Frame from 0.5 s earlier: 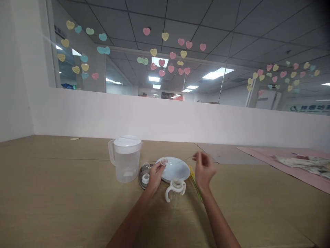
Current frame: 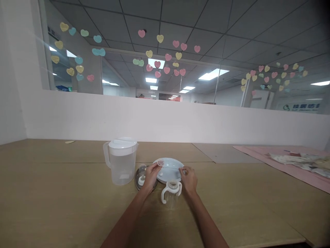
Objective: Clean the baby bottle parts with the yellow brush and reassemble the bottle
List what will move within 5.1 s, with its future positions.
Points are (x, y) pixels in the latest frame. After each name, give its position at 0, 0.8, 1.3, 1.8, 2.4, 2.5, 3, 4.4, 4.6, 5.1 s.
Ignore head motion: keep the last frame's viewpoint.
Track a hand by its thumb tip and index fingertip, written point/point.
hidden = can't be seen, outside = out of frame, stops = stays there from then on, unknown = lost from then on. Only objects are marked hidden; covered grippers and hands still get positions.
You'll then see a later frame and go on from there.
clear silicone nipple with straw: (160, 163) (161, 153) (166, 159) (174, 179) (174, 182) (174, 182) hidden (173, 178) stops
white bottle collar ring: (141, 180) (141, 180) (141, 180) (141, 180) (143, 176) (145, 173) hidden (173, 184) stops
left hand: (162, 165)/(163, 163) (164, 157)/(164, 157) (170, 162)/(171, 161) (169, 179)/(174, 176) (144, 173)/(145, 174) (145, 168)/(146, 168) (173, 182)/(178, 182) (174, 195)/(173, 182) stops
right hand: (181, 168)/(181, 170) (183, 169)/(182, 172) (182, 170)/(181, 172) (183, 170)/(182, 172) (186, 168)/(185, 170) (189, 167)/(187, 168) (167, 181)/(167, 172) (171, 183)/(172, 178) (173, 184)/(170, 179) (178, 185)/(176, 180)

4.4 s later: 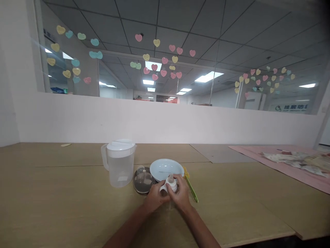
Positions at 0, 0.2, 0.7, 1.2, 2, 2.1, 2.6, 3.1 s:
left hand: (172, 195)/(171, 183) (173, 197)/(172, 185) (173, 197)/(173, 184) (171, 196)/(170, 185) (171, 197)/(171, 184) (171, 197)/(171, 184) (170, 195)/(169, 185) (145, 171)/(147, 164)
right hand: (169, 184)/(170, 178) (171, 184)/(168, 179) (176, 185)/(173, 180) (174, 186)/(172, 186) (166, 183)/(169, 180) (165, 183)/(170, 180) (167, 184)/(171, 179) (166, 186)/(170, 178)

